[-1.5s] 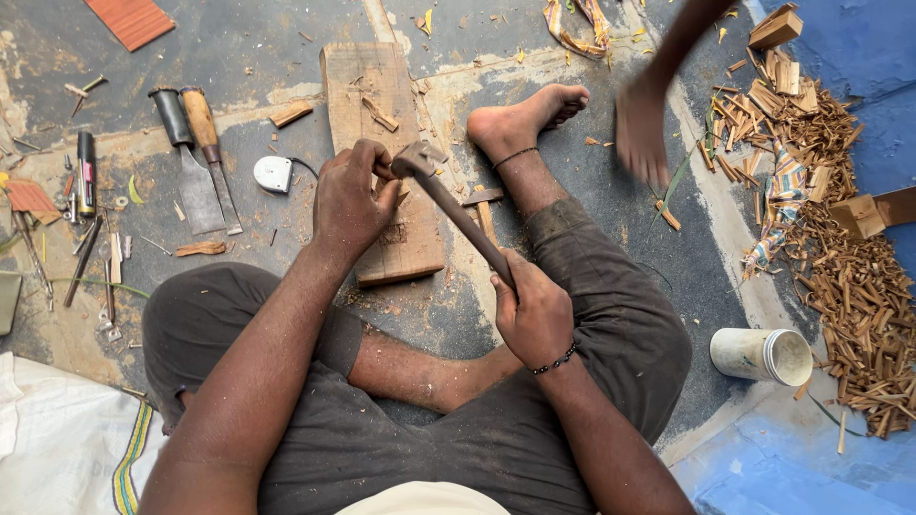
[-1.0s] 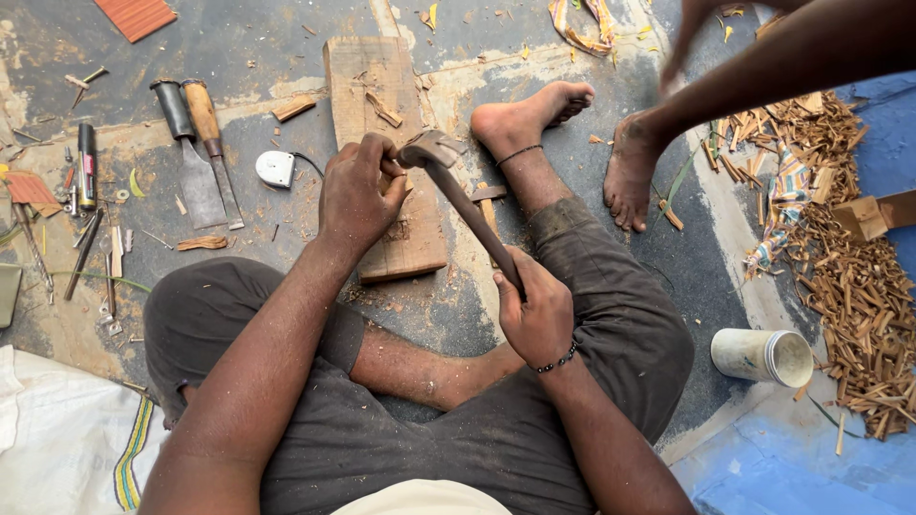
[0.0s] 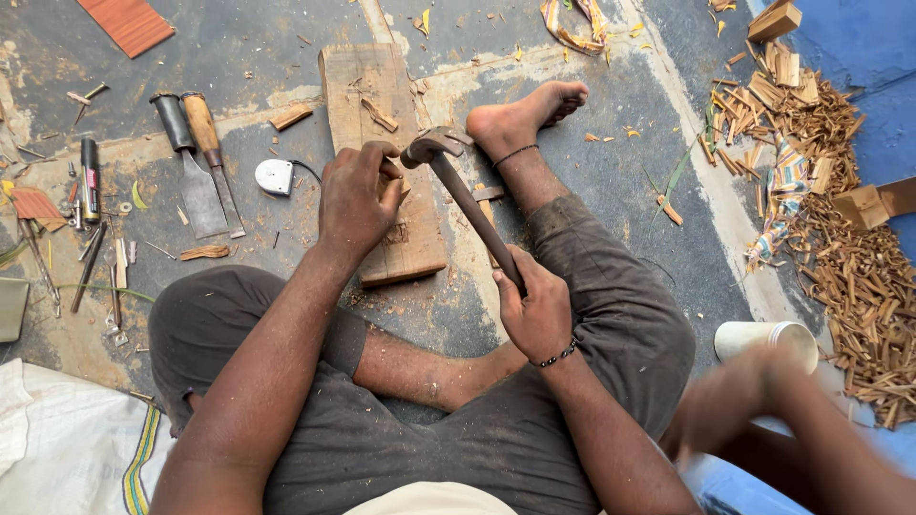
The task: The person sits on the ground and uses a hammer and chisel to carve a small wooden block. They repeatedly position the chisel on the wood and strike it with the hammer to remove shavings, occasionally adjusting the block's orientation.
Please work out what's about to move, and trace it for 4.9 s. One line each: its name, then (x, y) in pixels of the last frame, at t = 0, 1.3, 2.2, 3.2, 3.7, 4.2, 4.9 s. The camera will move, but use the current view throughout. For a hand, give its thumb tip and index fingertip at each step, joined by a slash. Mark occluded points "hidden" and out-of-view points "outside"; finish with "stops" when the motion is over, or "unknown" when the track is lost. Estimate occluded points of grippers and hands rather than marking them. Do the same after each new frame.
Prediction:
claw hammer with dark handle: (468, 205) (471, 209) (451, 219) (476, 201) (481, 201) (517, 193) (519, 178)
left hand: (398, 185)/(393, 152) (411, 195)/(390, 164) (407, 194)/(391, 167) (417, 186)/(403, 178) (423, 210)/(398, 161) (416, 203)/(395, 168) (415, 200)/(394, 164)
right hand: (498, 270)/(502, 247) (507, 264)/(513, 234) (496, 270)/(503, 243) (500, 264)/(506, 239) (502, 265)/(509, 241) (521, 260)/(530, 233) (520, 257)/(534, 227)

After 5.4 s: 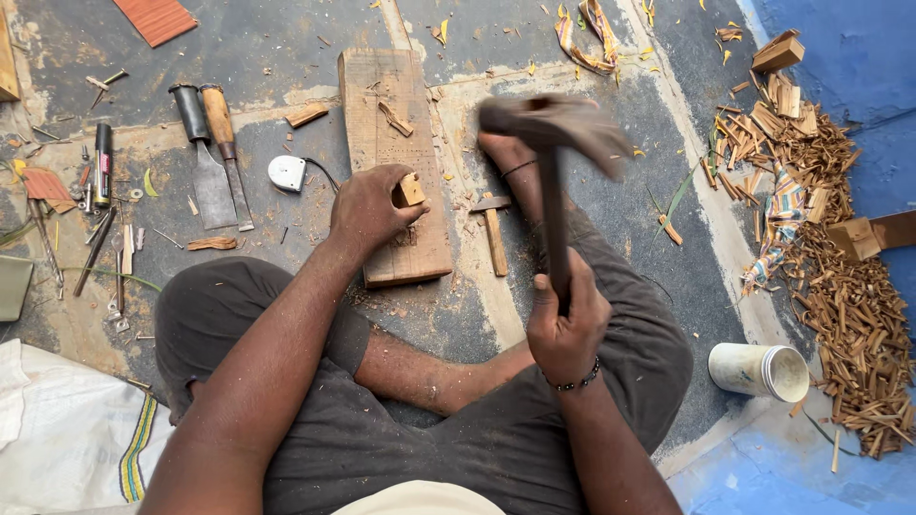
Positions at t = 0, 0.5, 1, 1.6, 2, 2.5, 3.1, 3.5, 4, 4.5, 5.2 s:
claw hammer with dark handle: (552, 205) (516, 212) (530, 207) (543, 213) (521, 219) (554, 219) (479, 230) (497, 207) (535, 213) (582, 321) (483, 326)
small wooden block piece: (408, 192) (409, 195) (411, 193) (412, 189) (414, 189) (414, 191) (408, 191) (402, 184) (379, 180) (319, 189) (297, 145)
left hand: (425, 209)/(406, 172) (427, 210)/(408, 175) (426, 209)/(410, 178) (429, 207)/(411, 173) (429, 208)/(413, 174) (430, 210)/(412, 173) (426, 211)/(406, 182) (422, 208)/(401, 150) (391, 194)/(361, 165) (292, 186)/(304, 158) (315, 162)/(263, 82)
right hand: (539, 274)/(555, 249) (526, 277)/(539, 253) (524, 277)/(533, 254) (522, 279)/(529, 261) (517, 283)/(527, 261) (526, 281)/(536, 266) (501, 284)/(511, 264) (495, 266)/(494, 260) (525, 268)/(519, 262) (545, 373)/(535, 358) (474, 388)/(459, 367)

